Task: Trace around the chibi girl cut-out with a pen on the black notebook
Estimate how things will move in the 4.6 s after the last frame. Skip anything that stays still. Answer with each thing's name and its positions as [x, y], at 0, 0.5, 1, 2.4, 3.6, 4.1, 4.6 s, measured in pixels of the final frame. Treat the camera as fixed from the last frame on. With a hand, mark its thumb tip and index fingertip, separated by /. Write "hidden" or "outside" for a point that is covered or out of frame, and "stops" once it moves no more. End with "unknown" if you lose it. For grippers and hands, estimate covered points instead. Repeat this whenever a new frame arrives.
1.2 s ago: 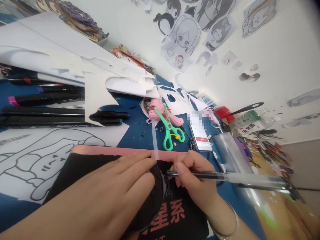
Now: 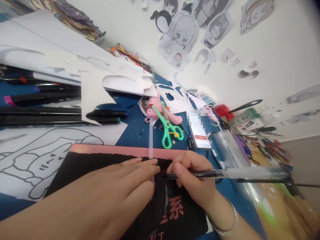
left hand: [147, 231]/[163, 190] [149, 230]/[164, 187] [147, 233]/[162, 194] [145, 232]/[149, 203] [145, 232]/[157, 194] [148, 230]/[160, 193] [147, 230]/[159, 197]
right hand: [173, 163]/[189, 180] [174, 164]/[189, 182] [173, 167]/[191, 185] [171, 169]/[188, 185] [169, 162]/[186, 175] [170, 162]/[186, 177] [171, 165]/[187, 181]

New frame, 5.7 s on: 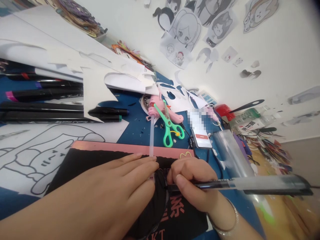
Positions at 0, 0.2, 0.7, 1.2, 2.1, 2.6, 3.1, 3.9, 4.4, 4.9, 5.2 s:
black gel pen with clear barrel: [231, 184] [231, 183] [228, 179] [228, 179] [227, 177] [224, 175] [230, 161] [235, 162] [231, 175] [217, 174] [216, 172]
black-haired chibi girl cut-out: [155, 201] [155, 202] [155, 202] [155, 202] [155, 202] [154, 202] [143, 211] [153, 202] [152, 195] [149, 186] [149, 186]
left hand: [148, 227]/[158, 196] [149, 224]/[160, 195] [146, 218]/[159, 185] [143, 226]/[155, 198] [144, 221]/[157, 198] [142, 222]/[156, 199] [110, 230]/[143, 193] [126, 206]/[159, 172] [130, 196]/[158, 167] [133, 188]/[151, 160] [135, 188]/[152, 160]
right hand: [172, 178]/[196, 191] [172, 178]/[195, 190] [172, 177]/[193, 189] [171, 178]/[193, 190] [171, 174]/[191, 187] [169, 176]/[191, 189] [195, 142]/[202, 162] [201, 136]/[198, 151] [183, 157]/[187, 168] [169, 161]/[185, 176] [170, 160]/[185, 175]

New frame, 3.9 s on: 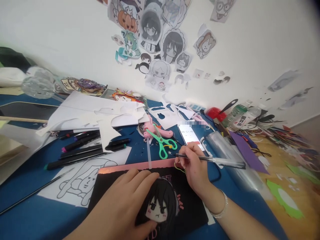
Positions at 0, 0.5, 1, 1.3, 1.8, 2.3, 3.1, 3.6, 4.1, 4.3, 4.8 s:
black gel pen with clear barrel: [210, 159] [206, 170] [201, 172] [200, 171] [200, 170] [199, 171] [198, 176] [197, 174] [202, 155] [202, 167] [199, 181]
black-haired chibi girl cut-out: [159, 204] [156, 198] [153, 192] [153, 192] [153, 192] [153, 192] [153, 193] [153, 193] [156, 199] stops
left hand: [141, 212]/[159, 180] [141, 202]/[156, 175] [143, 196]/[152, 171] [144, 196]/[152, 171] [145, 196]/[151, 172] [145, 197]/[152, 173] [145, 199]/[153, 175] [145, 199]/[153, 175] [144, 208]/[159, 174] [140, 209]/[160, 180] [141, 205]/[156, 177]
right hand: [182, 146]/[185, 157] [170, 164]/[177, 172] [165, 170]/[179, 178] [165, 169]/[178, 178] [165, 168]/[177, 178] [166, 168]/[178, 179] [162, 172]/[173, 183] [161, 171]/[172, 181] [177, 148]/[183, 160] [170, 159]/[180, 167] [162, 175]/[176, 186]

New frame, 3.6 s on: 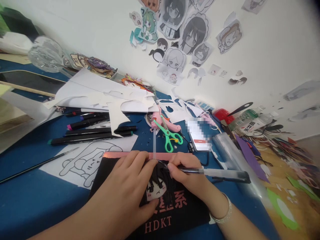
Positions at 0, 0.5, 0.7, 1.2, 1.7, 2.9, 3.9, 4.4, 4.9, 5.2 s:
black gel pen with clear barrel: [206, 172] [213, 153] [213, 165] [209, 178] [206, 180] [207, 183] [207, 182] [211, 180] [211, 176] [211, 177]
black-haired chibi girl cut-out: [157, 184] [160, 190] stops
left hand: [148, 189]/[158, 166] [145, 197]/[165, 167] [141, 198]/[165, 172] [143, 194]/[162, 169] [144, 194]/[163, 168] [143, 195]/[163, 170] [145, 194]/[163, 170] stops
right hand: [167, 163]/[177, 175] [186, 142]/[191, 156] [179, 152]/[188, 162] [169, 167]/[182, 181] [166, 170]/[176, 183] [167, 168]/[177, 183] [167, 168]/[176, 184] [172, 164]/[181, 179] [175, 162]/[186, 176] [174, 162]/[186, 177]

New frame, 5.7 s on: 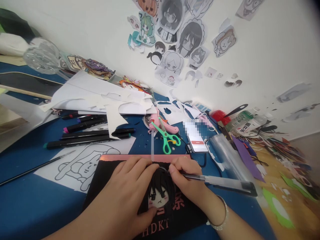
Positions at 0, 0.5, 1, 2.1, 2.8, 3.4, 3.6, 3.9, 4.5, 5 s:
black gel pen with clear barrel: [207, 179] [213, 181] [208, 191] [207, 194] [207, 196] [208, 198] [207, 195] [207, 198] [207, 197] [216, 182]
left hand: [144, 197]/[160, 171] [141, 198]/[162, 169] [141, 199]/[165, 174] [142, 199]/[165, 174] [143, 199]/[165, 176] [142, 199]/[164, 174] [143, 200]/[165, 175] [144, 199]/[165, 174] [142, 201]/[165, 176] [144, 202]/[165, 173]
right hand: [172, 163]/[182, 179] [175, 165]/[184, 182] [167, 175]/[179, 190] [167, 174]/[178, 192] [166, 178]/[178, 194] [164, 181]/[175, 199] [164, 181]/[176, 198] [163, 182]/[176, 200] [167, 175]/[175, 193] [176, 164]/[184, 181]

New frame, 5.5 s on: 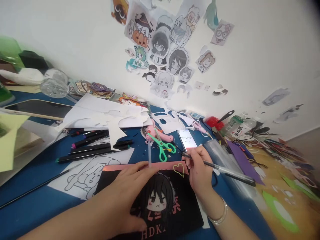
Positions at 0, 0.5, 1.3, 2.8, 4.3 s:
black gel pen with clear barrel: [216, 167] [217, 165] [200, 173] [195, 196] [202, 171]
black-haired chibi girl cut-out: [158, 198] [157, 195] [159, 195] [161, 194] [166, 193]
right hand: [190, 147]/[191, 160] [194, 143]/[194, 153] [175, 150]/[177, 150] [163, 185]/[167, 199] [188, 156]/[180, 162]

